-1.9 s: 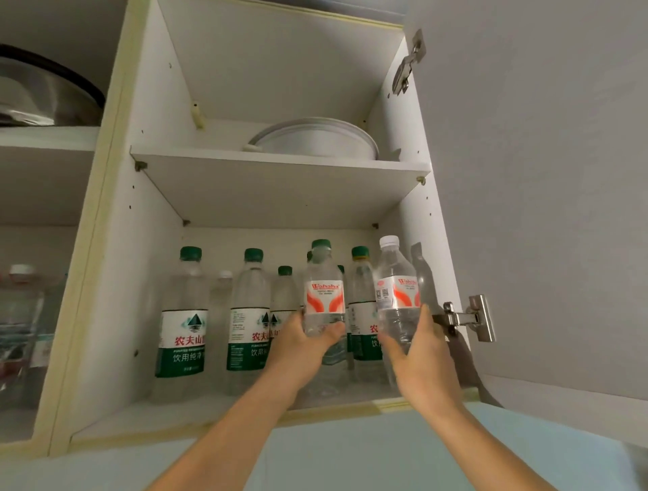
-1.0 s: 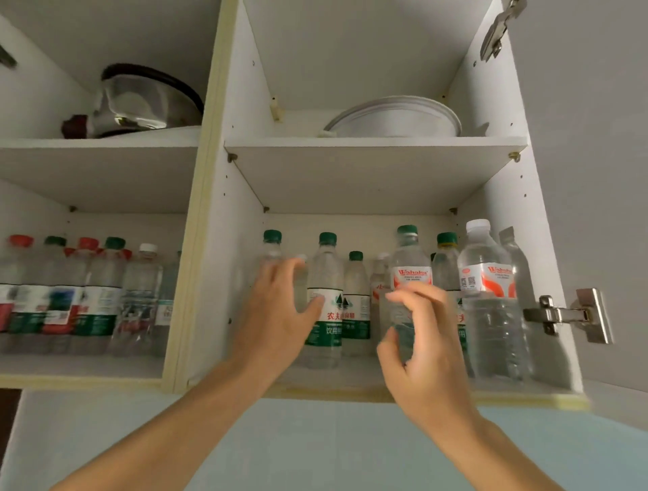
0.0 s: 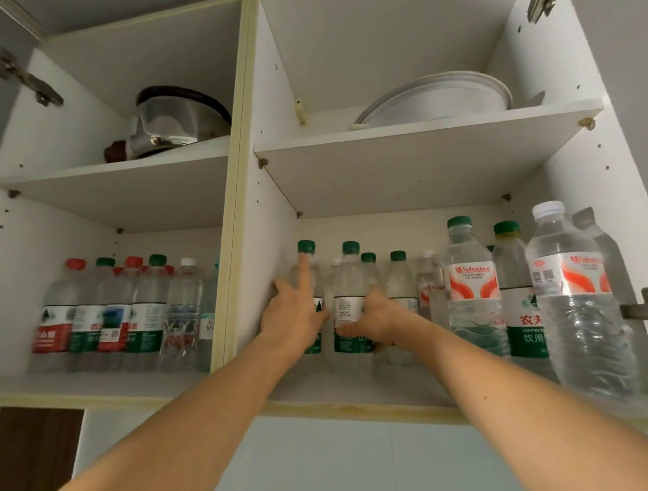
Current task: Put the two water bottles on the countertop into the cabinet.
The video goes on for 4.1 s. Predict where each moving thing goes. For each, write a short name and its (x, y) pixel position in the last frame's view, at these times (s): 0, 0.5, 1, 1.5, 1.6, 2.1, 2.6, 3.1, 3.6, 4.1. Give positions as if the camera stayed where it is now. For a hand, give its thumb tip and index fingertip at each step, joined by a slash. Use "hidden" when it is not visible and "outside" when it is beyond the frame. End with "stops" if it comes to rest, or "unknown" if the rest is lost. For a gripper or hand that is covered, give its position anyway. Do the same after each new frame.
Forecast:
red-label water bottle with green cap: (474, 302) (474, 302) (474, 302) (474, 302) (474, 302) (436, 306) (379, 307) (380, 307) (379, 308) (372, 308)
green-label water bottle with green cap: (352, 309) (343, 309) (333, 311) stops
green-label water bottle with green cap: hidden hidden hidden hidden hidden (468, 281) (467, 303) (463, 306) (434, 305) (407, 308)
left hand: (331, 311)/(304, 251) (308, 348)/(318, 265) (307, 344)/(314, 264) (400, 298)/(383, 268) (427, 293)/(405, 265) (454, 302)/(423, 269) (390, 317)/(379, 286) (398, 330)/(365, 255) (396, 344)/(391, 251) (386, 345)/(384, 257)
right hand: (338, 332)/(359, 300) (332, 345)/(340, 319) (322, 337)/(334, 320) (467, 275)/(491, 242) (466, 299)/(484, 272) (455, 328)/(445, 304) (446, 321)/(473, 264) (447, 317)/(462, 293) (428, 345)/(433, 305) (405, 347)/(403, 326)

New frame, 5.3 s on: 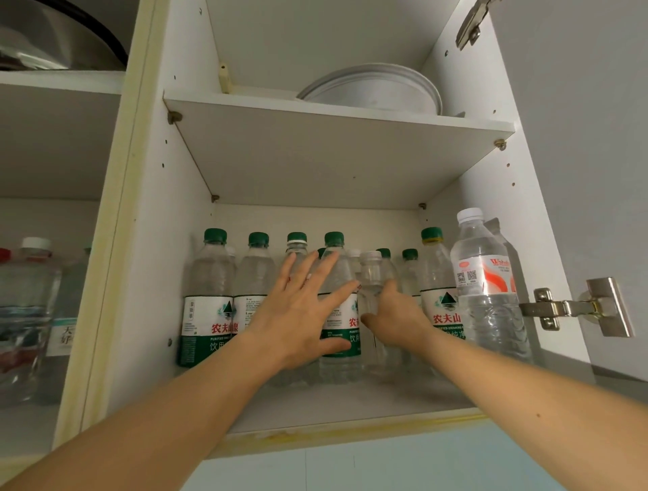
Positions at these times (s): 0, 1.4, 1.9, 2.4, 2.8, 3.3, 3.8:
red-label water bottle with white cap: (488, 294) (488, 294) (483, 291) (485, 294) (482, 298) (464, 296) (444, 300)
small clear bottle: (375, 312) (371, 309) (387, 325) stops
green-label bottle with yellow neck ring: (440, 298) (440, 298) (440, 298) (442, 302) (422, 301) (421, 302) (412, 305)
left hand: (353, 338)/(356, 271) (344, 343)/(345, 273) (413, 287)/(389, 230) (463, 278)/(427, 259) (435, 280)/(401, 241) (432, 333)/(426, 244) (427, 328)/(417, 251)
right hand: (364, 316)/(382, 292) (369, 339)/(380, 285) (468, 347)/(483, 277) (471, 352)/(497, 273) (469, 350)/(504, 267) (466, 348)/(490, 259) (450, 336)/(466, 274)

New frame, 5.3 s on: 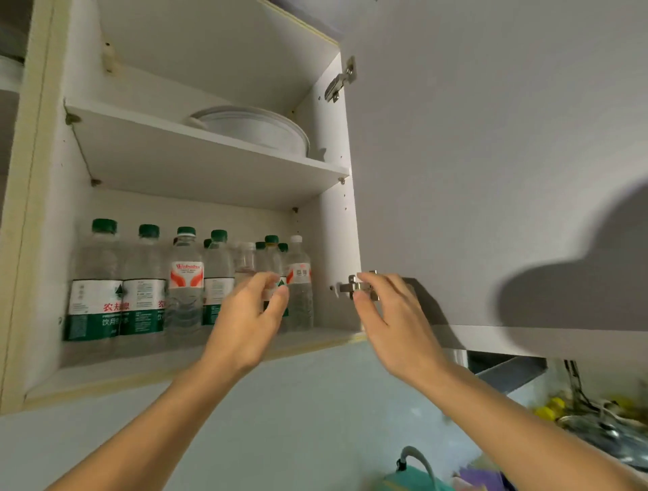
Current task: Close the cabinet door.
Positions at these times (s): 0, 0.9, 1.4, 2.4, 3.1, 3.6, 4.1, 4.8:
grey cabinet door: (496, 172) (559, 117) (509, 125) (263, 162) (245, 183) stops
left hand: (284, 285)/(285, 275) outside outside/(579, 138) (93, 272)/outside (103, 288)/(15, 205) outside unknown
right hand: (359, 290)/(356, 272) outside outside (176, 342)/(201, 270) (165, 344)/(188, 285) outside/(4, 322) unknown

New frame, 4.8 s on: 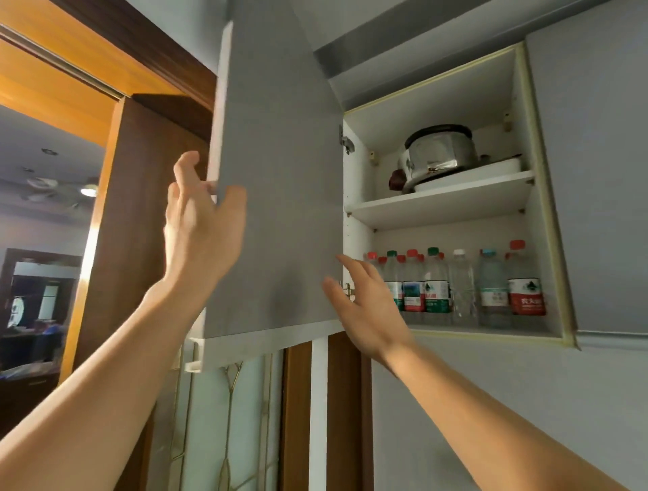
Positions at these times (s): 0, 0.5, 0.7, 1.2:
grey cabinet door: (275, 192) (391, 195) (409, 193) (414, 201)
left hand: (231, 184)/(199, 148) (401, 258)/(391, 229) (456, 282)/(435, 248) (495, 290)/(470, 260)
right hand: (325, 275)/(336, 247) (430, 255)/(456, 213) (487, 267)/(526, 218) (531, 300)/(571, 245)

